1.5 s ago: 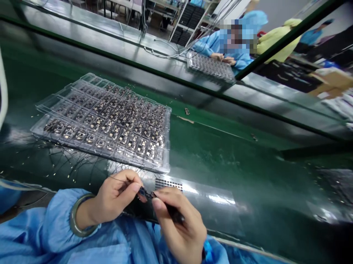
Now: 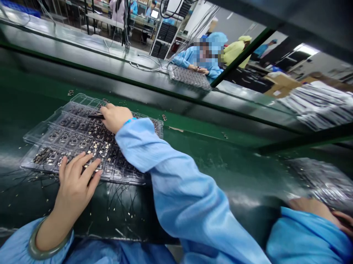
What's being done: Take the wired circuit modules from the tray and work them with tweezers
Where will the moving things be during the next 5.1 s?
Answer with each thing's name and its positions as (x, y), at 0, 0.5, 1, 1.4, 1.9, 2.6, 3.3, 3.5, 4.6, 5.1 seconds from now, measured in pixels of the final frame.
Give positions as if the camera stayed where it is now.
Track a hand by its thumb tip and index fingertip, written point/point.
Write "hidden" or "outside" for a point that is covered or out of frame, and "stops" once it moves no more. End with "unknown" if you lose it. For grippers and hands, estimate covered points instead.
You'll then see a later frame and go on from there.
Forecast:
black tweezers: (97, 116) (171, 149) (171, 149) (165, 143) (170, 136) (177, 135) (172, 143) (164, 145) (114, 211) outside
clear plastic tray of circuit modules: (95, 132) (95, 132) (95, 132) (95, 132) (114, 132) (112, 132) (110, 131) (103, 131) stops
small wired circuit module: hidden hidden hidden hidden hidden (92, 175) (103, 210) (102, 210) hidden (156, 212)
small wired circuit module: hidden hidden hidden hidden hidden hidden (98, 215) (96, 215) (87, 204) (87, 204)
left hand: (98, 170)/(99, 162) (99, 169)/(100, 161) (62, 168)/(58, 160) (82, 177)/(79, 173) (85, 178)/(84, 179) (84, 186)/(84, 185) (90, 210)/(85, 222) (91, 209)/(87, 218) unknown
right hand: (104, 119)/(103, 116) (162, 149)/(166, 153) (159, 150)/(164, 151) (153, 147)/(160, 151) (158, 138)/(163, 143) (165, 133)/(170, 140) (160, 143)/(165, 149) (154, 149)/(157, 150) (121, 185)/(115, 176) (161, 250)/(155, 223)

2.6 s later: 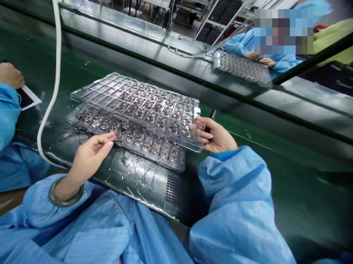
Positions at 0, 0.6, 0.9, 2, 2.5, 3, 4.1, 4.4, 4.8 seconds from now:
black tweezers: (210, 121) (201, 131) (192, 130) (137, 159) (158, 225) (202, 220) (209, 202) (208, 203) (209, 205)
clear plastic tray of circuit modules: (141, 109) (138, 109) (132, 107) stops
small wired circuit module: (119, 137) (124, 166) (122, 166) hidden (172, 179) (180, 197) (186, 182) stops
small wired circuit module: hidden (119, 170) (117, 171) (111, 162) stops
left hand: (112, 143)/(112, 143) (114, 161)/(109, 169) (115, 162)/(111, 168) unknown
right hand: (196, 118)/(201, 126) (187, 130)/(191, 136) (180, 132)/(182, 135) (147, 140)/(142, 136) (170, 207)/(170, 184) (182, 200)/(179, 188) (187, 182)/(186, 175) (186, 182)/(189, 176) (186, 182)/(191, 177)

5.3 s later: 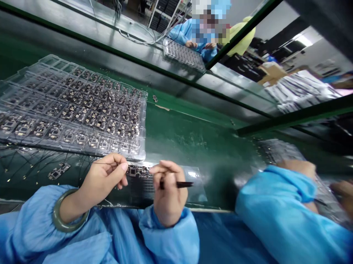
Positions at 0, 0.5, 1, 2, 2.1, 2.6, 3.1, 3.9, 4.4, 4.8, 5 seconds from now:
black tweezers: (176, 185) (185, 175) (185, 178) (184, 177) (184, 177) (185, 177) (184, 176) (178, 185) (171, 179) stops
small wired circuit module: (138, 172) (145, 198) (141, 205) (140, 201) (140, 200) (141, 201) (141, 201) (142, 191) (141, 188) stops
left hand: (128, 164)/(126, 169) (142, 186)/(141, 190) (140, 194)/(137, 201) (139, 191)/(138, 197) (140, 191)/(137, 197) (139, 192)/(137, 197) (139, 192)/(137, 197) (142, 179)/(138, 186) (141, 178)/(140, 180) (140, 176)/(138, 179) (140, 175)/(138, 179)
right hand: (164, 171)/(161, 162) (185, 164)/(173, 172) (177, 171)/(180, 170) (172, 170)/(174, 171) (170, 170)/(174, 172) (172, 170)/(175, 172) (172, 168)/(174, 168) (165, 177)/(168, 175) (157, 171)/(158, 170) stops

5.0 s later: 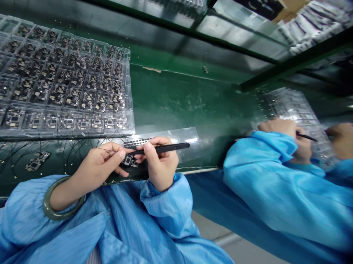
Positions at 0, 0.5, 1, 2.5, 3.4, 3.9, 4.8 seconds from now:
black tweezers: (162, 149) (171, 156) (148, 161) (123, 205) (40, 184) (74, 173) (103, 164)
small wired circuit module: (131, 161) (132, 160) (127, 154) (93, 184) (10, 159) hidden hidden
small wired circuit module: (37, 161) (37, 161) (37, 161) (37, 161) (39, 159) (40, 158) (76, 162)
left hand: (129, 150)/(129, 154) (127, 150)/(130, 151) (121, 151)/(118, 152) (83, 172)/(91, 185) (35, 171)/(21, 152) (35, 163)/(25, 167) (74, 165)/(71, 156)
right hand: (145, 142)/(148, 141) (151, 147)/(150, 148) (131, 156)/(129, 159) (106, 190)/(95, 184) (34, 161)/outside (7, 98)/(18, 100) (89, 162)/(85, 156)

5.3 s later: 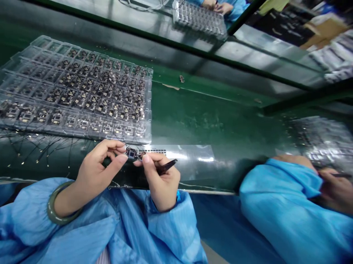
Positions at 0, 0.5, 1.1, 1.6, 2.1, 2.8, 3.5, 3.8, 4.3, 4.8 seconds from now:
black tweezers: (166, 166) (166, 168) (163, 171) (159, 175) (165, 176) (171, 170) (166, 174) (182, 173) (204, 173) (188, 159)
small wired circuit module: (135, 154) (139, 155) (139, 157) (135, 159) (140, 156) (142, 155) (139, 159) (139, 163) (142, 166) (141, 170)
clear sheet of black adhesive pads: (176, 164) (176, 164) (176, 164) (176, 164) (176, 164) (176, 164) (176, 164) (176, 164) (176, 164) (171, 159)
left hand: (123, 155)/(124, 146) (131, 149)/(130, 148) (132, 148)/(128, 151) (128, 147)/(127, 151) (130, 148)/(128, 150) (131, 148)/(130, 150) (129, 150)/(130, 155) (130, 151)/(129, 156) (134, 154)/(133, 160) (138, 158)/(136, 164)

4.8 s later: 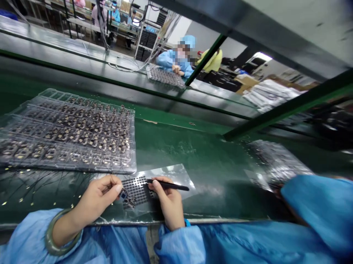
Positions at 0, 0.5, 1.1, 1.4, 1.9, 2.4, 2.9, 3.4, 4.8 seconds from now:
black tweezers: (168, 186) (184, 195) (173, 185) (174, 185) (172, 185) (174, 185) (173, 184) (182, 187) (159, 180)
small wired circuit module: (126, 199) (136, 220) (139, 228) (140, 225) (139, 230) (139, 230) (139, 230) (139, 228) (131, 187)
left hand: (124, 187)/(122, 193) (133, 200)/(137, 208) (136, 212)/(135, 217) (136, 210)/(135, 216) (136, 215)/(135, 222) (137, 215)/(135, 222) (136, 215)/(134, 221) (136, 211)/(135, 217) (127, 180)/(127, 184)
right hand: (156, 183)/(157, 180) (168, 184)/(170, 180) (161, 181)/(163, 180) (159, 180)/(164, 182) (158, 184)/(162, 184) (160, 182)/(164, 183) (158, 180)/(162, 179) (173, 181)/(175, 179) (141, 176)/(146, 170)

